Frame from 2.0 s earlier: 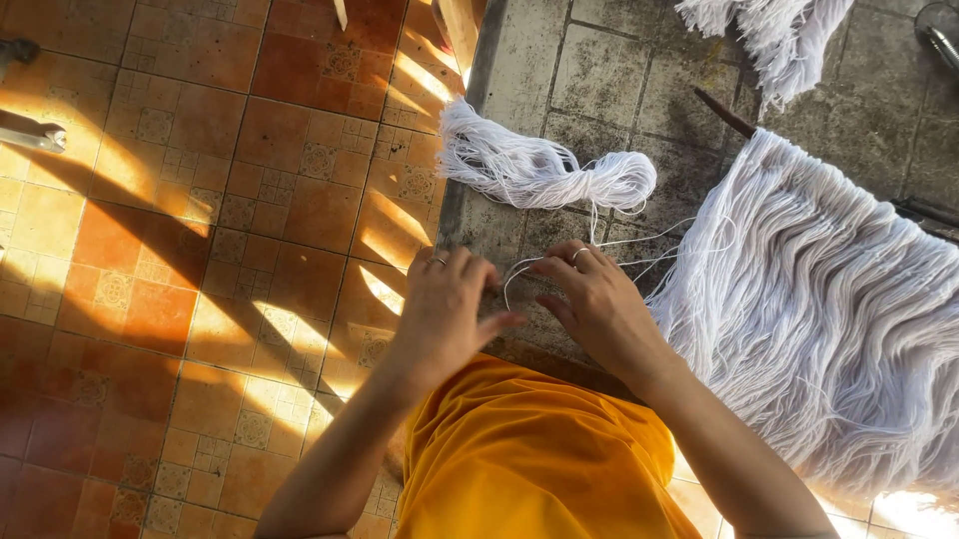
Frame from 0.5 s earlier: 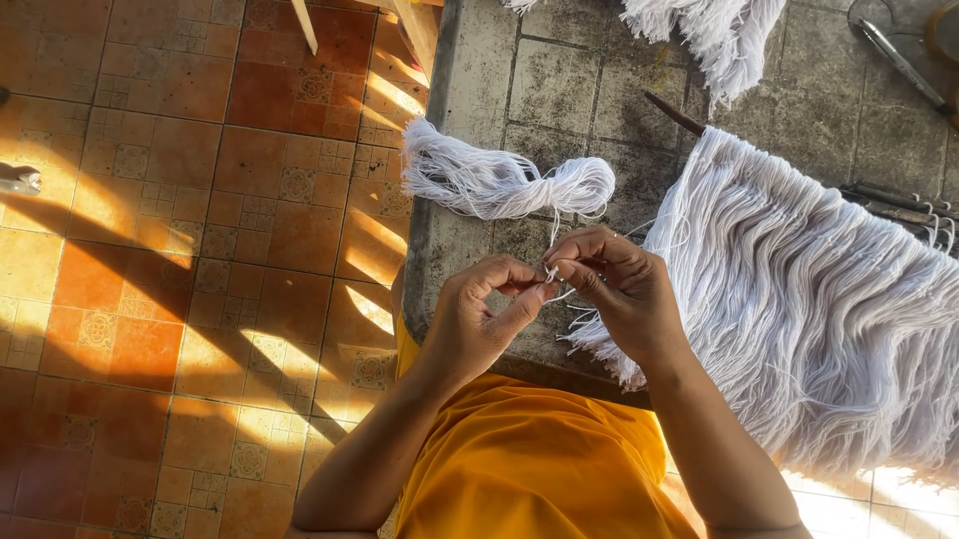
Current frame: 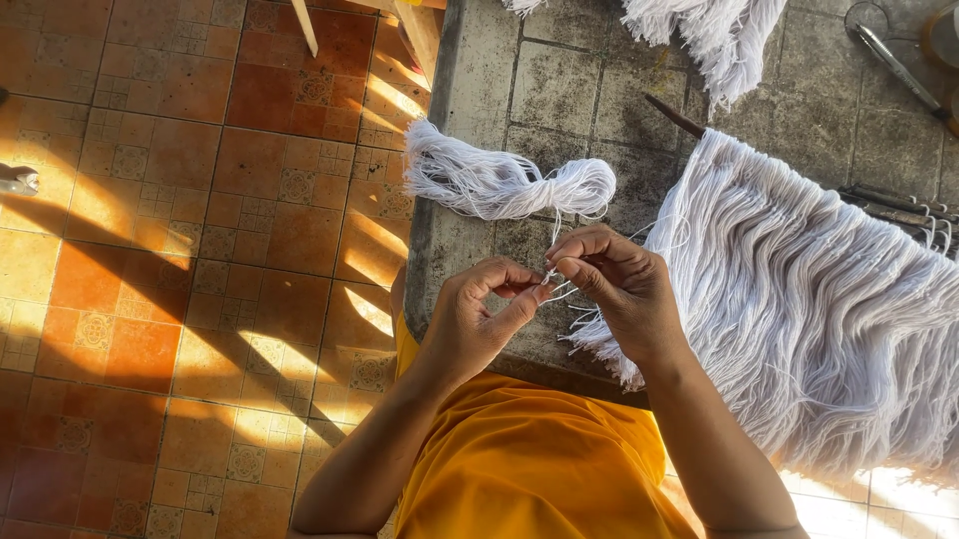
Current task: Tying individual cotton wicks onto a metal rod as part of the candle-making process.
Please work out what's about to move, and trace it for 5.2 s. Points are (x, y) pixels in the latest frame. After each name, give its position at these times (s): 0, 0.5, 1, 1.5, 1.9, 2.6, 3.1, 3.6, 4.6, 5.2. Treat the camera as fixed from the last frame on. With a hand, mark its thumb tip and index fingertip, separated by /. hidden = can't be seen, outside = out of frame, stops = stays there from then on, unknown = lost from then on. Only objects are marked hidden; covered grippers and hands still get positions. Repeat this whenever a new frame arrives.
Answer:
single white cotton wick strand: (553, 280) (543, 262) (541, 260) (542, 270) (545, 251) (608, 248) (539, 255) (542, 310) (582, 253) (607, 266)
left hand: (545, 288)/(544, 285) (538, 283)/(537, 287) (536, 253)/(539, 253) (533, 253)/(534, 256) (545, 268)/(562, 234) (490, 235)/(485, 237) (523, 249)/(528, 248) (581, 300)/(572, 288) (625, 370)/(618, 370) (595, 268)/(606, 261)
right hand: (562, 259)/(560, 260) (538, 273)/(533, 264) (538, 271)/(535, 268) (534, 273)/(533, 269) (551, 265)/(548, 259) (745, 246)/(740, 255) (546, 258)/(547, 252) (562, 320)/(563, 311) (609, 252)/(619, 250) (611, 271)/(613, 270)

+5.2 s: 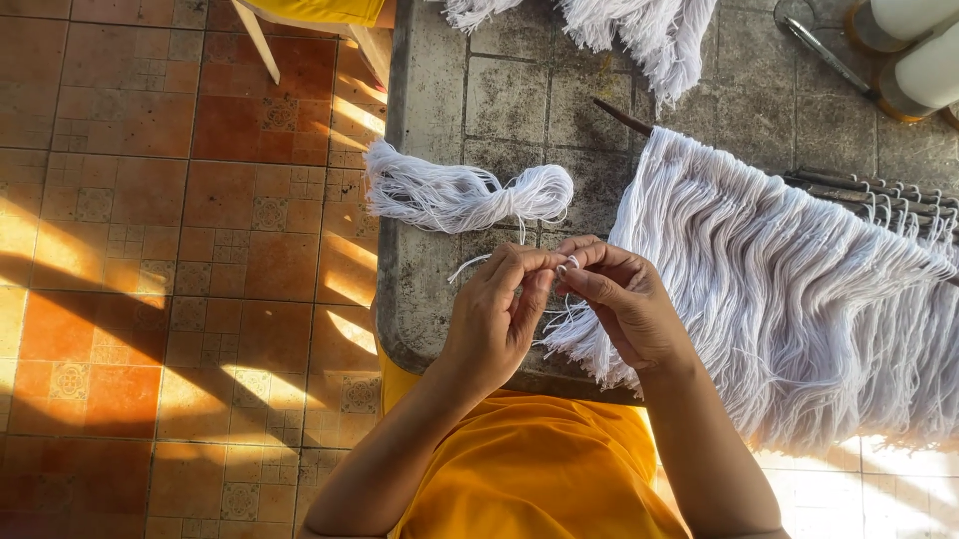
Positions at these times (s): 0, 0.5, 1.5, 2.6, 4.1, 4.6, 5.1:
single white cotton wick strand: (562, 268) (561, 287) (568, 284) (539, 283) (496, 284) (466, 284) (481, 289)
left hand: (548, 272)/(559, 264) (570, 282)/(564, 284) (550, 281)/(549, 288) (528, 254)/(532, 267) (456, 300)/(443, 299) (453, 281)/(443, 286) (435, 314)/(421, 322)
right hand: (568, 272)/(570, 271) (574, 250)/(567, 271) (576, 286)/(554, 261) (533, 280)/(534, 274) (569, 267)/(542, 281) (480, 290)/(488, 282) (496, 283)/(507, 281)

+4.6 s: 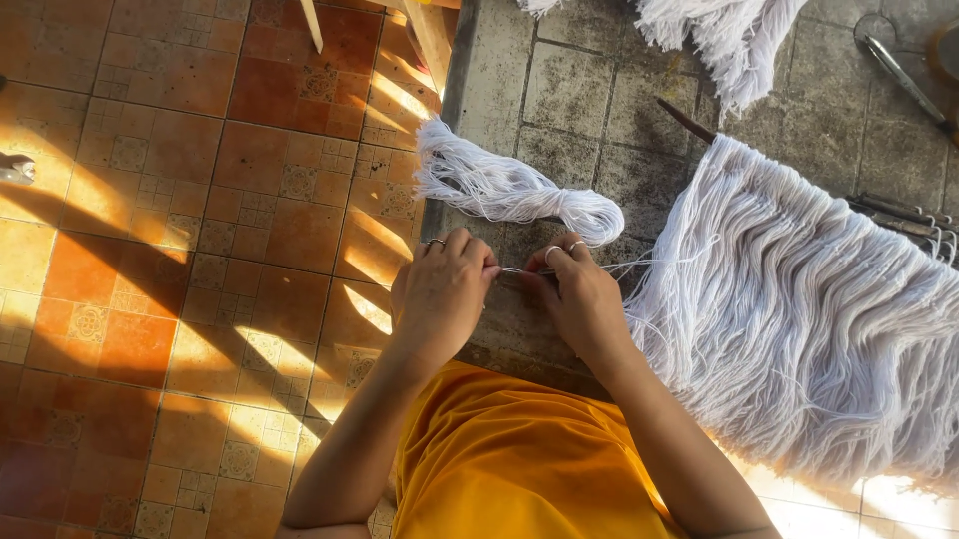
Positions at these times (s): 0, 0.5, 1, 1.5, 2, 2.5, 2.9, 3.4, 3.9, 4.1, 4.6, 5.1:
single white cotton wick strand: (511, 271) (525, 278) (527, 287) (561, 299) (597, 289) (612, 280) (615, 244) (570, 277) (522, 248) (526, 239) (515, 231) (602, 260)
left hand: (498, 267)/(487, 270) (477, 298)/(461, 303) (509, 297)/(491, 301) (549, 280)/(544, 288) (589, 292)/(579, 301) (588, 313)/(601, 316) (486, 262)/(490, 257) (554, 270)/(561, 272) (437, 189)/(437, 197) (399, 177)/(406, 185) (377, 172)/(380, 180) (621, 288)/(605, 276)
right hand: (524, 279)/(532, 271) (541, 273)/(552, 273) (555, 265)/(543, 308) (542, 314)/(544, 307) (568, 311)/(571, 307) (640, 256)/(635, 270) (787, 234)/(778, 231) (569, 289)/(570, 287) (586, 306)/(580, 306) (626, 297)/(625, 305) (636, 290)/(635, 296) (623, 262)/(615, 269)

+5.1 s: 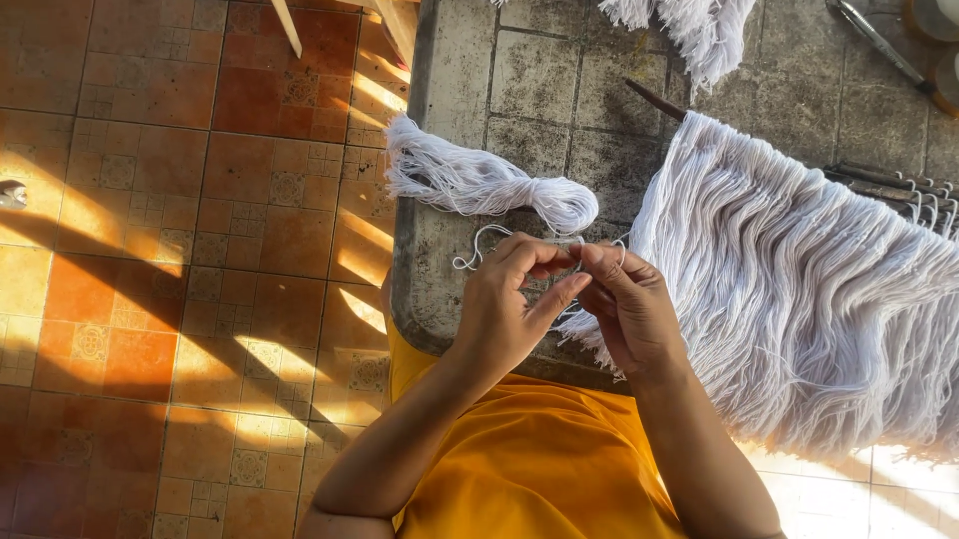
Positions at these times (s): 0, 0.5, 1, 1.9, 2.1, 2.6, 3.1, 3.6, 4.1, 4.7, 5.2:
single white cotton wick strand: (566, 249) (576, 253) (579, 254) (555, 225) (539, 226) (410, 279) (509, 232) (500, 252) (516, 284) (574, 232) (577, 251)
left hand: (583, 275)/(567, 264) (569, 272)/(565, 277) (563, 269)/(559, 276) (398, 219)/(414, 214) (380, 197)/(385, 190) (407, 183)/(367, 165) (496, 239)/(466, 216) (516, 292)/(502, 271) (533, 259)/(519, 269) (570, 272)/(540, 245) (563, 260)/(558, 253)
right hand: (590, 249)/(584, 257) (591, 247)/(578, 252) (588, 247)/(580, 251) (708, 225)/(709, 241) (661, 256)/(669, 265) (798, 202)/(761, 246) (512, 258)/(505, 223) (493, 248)/(485, 236) (539, 268)/(548, 253) (554, 229)/(571, 221) (578, 257)/(581, 249)

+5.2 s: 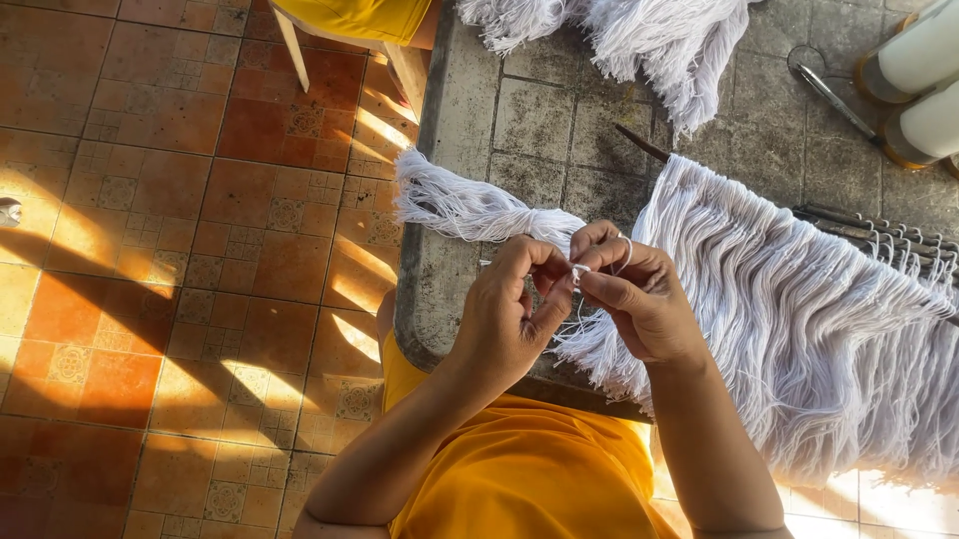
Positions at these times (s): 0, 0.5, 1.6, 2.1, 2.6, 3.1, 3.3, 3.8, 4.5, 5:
single white cotton wick strand: (578, 273) (584, 265) (573, 281) (572, 284) (622, 277) (616, 281) (592, 303) (554, 248) (630, 275) (575, 252)
left hand: (566, 280)/(562, 273) (571, 270)/(568, 273) (566, 271)/(562, 282) (565, 309)/(565, 312) (605, 285)/(596, 267) (584, 295)/(578, 302) (550, 316)/(542, 323) (527, 251)/(532, 243) (592, 289)/(636, 264) (440, 254)/(442, 242)
right hand: (579, 279)/(581, 272) (596, 264)/(586, 275) (569, 283)/(573, 274) (576, 258)/(581, 267) (656, 253)/(617, 255) (678, 237)/(634, 212) (723, 233)/(703, 236) (558, 271)/(558, 255) (604, 275)/(611, 281) (684, 231)/(691, 239)

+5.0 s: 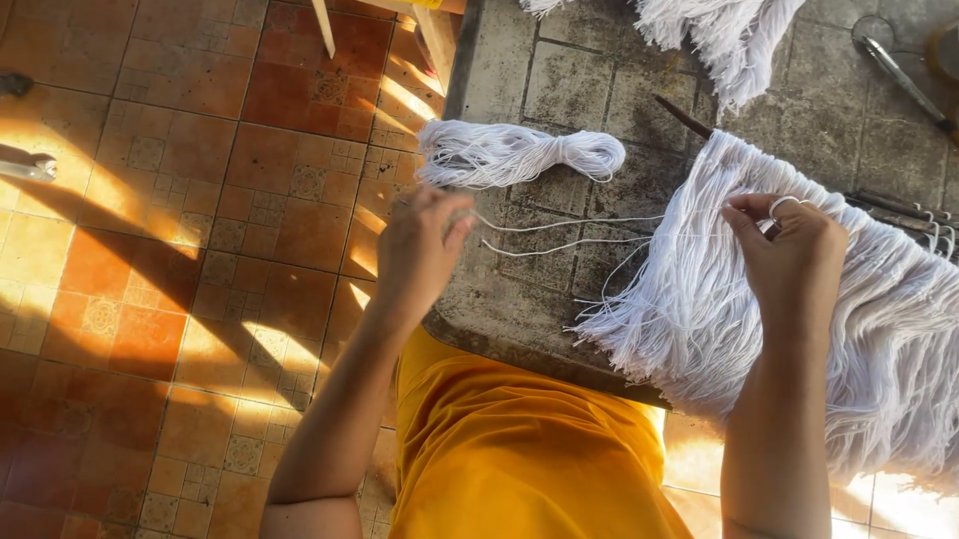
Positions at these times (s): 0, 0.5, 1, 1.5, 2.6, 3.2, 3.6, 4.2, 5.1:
single white cotton wick strand: (607, 229) (593, 231) (568, 223) (565, 255) (590, 251) (650, 212) (635, 192) (530, 260) (503, 276)
left hand: (467, 223)/(470, 211) (485, 247)/(472, 245) (494, 216)/(481, 218) (515, 213)/(525, 203) (563, 231)/(584, 214) (553, 261)/(569, 268) (479, 224)/(490, 225) (506, 199)/(501, 185) (537, 255)/(529, 240)
right hand: (727, 211)/(734, 220) (723, 213)/(732, 215) (607, 243)/(650, 266) (570, 264)/(568, 256) (580, 260)/(583, 260) (780, 160)/(785, 191) (811, 168)/(816, 189) (604, 231)/(632, 187) (561, 258)/(566, 248)

